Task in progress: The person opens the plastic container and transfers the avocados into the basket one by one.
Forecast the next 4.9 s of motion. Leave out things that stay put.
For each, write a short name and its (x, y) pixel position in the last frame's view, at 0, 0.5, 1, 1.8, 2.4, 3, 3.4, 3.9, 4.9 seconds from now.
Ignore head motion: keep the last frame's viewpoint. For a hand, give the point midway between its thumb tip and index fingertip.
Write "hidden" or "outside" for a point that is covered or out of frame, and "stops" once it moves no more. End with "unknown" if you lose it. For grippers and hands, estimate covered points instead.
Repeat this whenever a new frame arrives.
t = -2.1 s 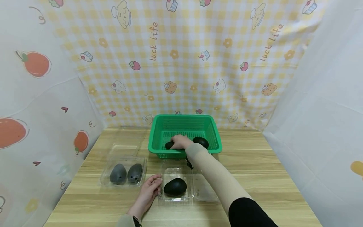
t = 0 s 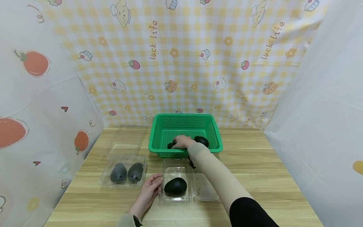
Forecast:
dark avocado: (176, 186) (176, 186) (176, 186) (176, 186) (176, 188) (176, 188) (175, 188) (176, 185) (181, 172)
right hand: (169, 145) (170, 144) (169, 144) (174, 180) (171, 189) (170, 191) (169, 192) (171, 188) (176, 175)

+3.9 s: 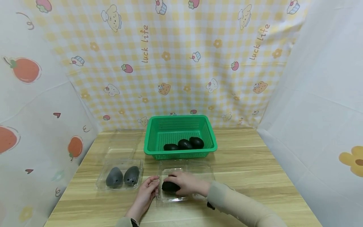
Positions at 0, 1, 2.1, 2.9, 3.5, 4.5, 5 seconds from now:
dark avocado: (172, 185) (177, 172) (180, 161) (177, 153) (172, 149) (164, 142) (164, 137)
right hand: (167, 189) (172, 176) (176, 164) (173, 157) (168, 152) (159, 144) (159, 138)

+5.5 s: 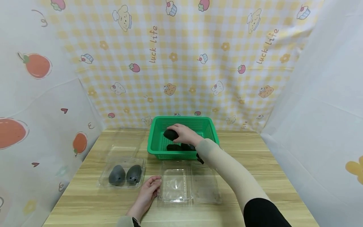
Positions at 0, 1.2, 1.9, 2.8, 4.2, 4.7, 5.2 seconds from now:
dark avocado: (172, 134) (176, 135) (177, 136) (177, 137) (178, 139) stops
right hand: (167, 135) (171, 135) (172, 138) (171, 137) (172, 139) stops

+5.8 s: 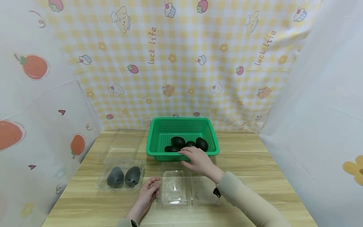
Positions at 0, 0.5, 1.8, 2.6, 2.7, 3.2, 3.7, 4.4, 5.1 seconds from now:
open clear plastic clamshell container: (191, 187) (191, 187) (192, 186) (199, 183) (200, 184) (207, 182) (216, 180) (232, 179) (250, 167)
left hand: (158, 182) (158, 182) (161, 185) (127, 175) (118, 172) (94, 171) (98, 174) stops
right hand: (177, 159) (185, 177) (190, 176) (197, 177) (197, 176) (204, 175) (213, 174) (230, 172) (249, 161)

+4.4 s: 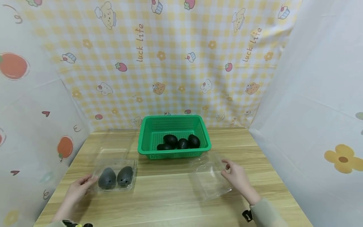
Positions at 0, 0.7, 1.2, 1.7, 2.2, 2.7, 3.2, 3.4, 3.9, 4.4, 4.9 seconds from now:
open clear plastic clamshell container: (223, 173) (240, 161) (238, 148) (233, 146) (230, 148) stops
right hand: (221, 167) (239, 155) (238, 142) (232, 141) (230, 141) (231, 143) (231, 137) (224, 134) (182, 151) (142, 172) (130, 171)

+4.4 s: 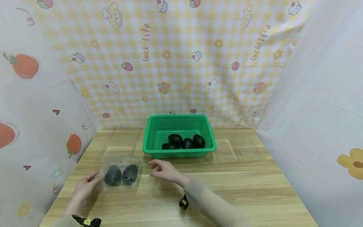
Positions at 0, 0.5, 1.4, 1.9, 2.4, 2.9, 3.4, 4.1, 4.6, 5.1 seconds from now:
closed clear plastic container with two avocados: (120, 174) (121, 174) (126, 177) (132, 178) (142, 180) (153, 180) (161, 182) (173, 182) (178, 181) (179, 181)
left hand: (96, 173) (97, 175) (101, 179) (108, 181) (119, 184) (131, 184) (141, 185) (154, 185) (159, 184) (159, 183)
right hand: (146, 170) (135, 169) (139, 171) (146, 173) (156, 175) (167, 175) (176, 176) (188, 176) (193, 175) (194, 175)

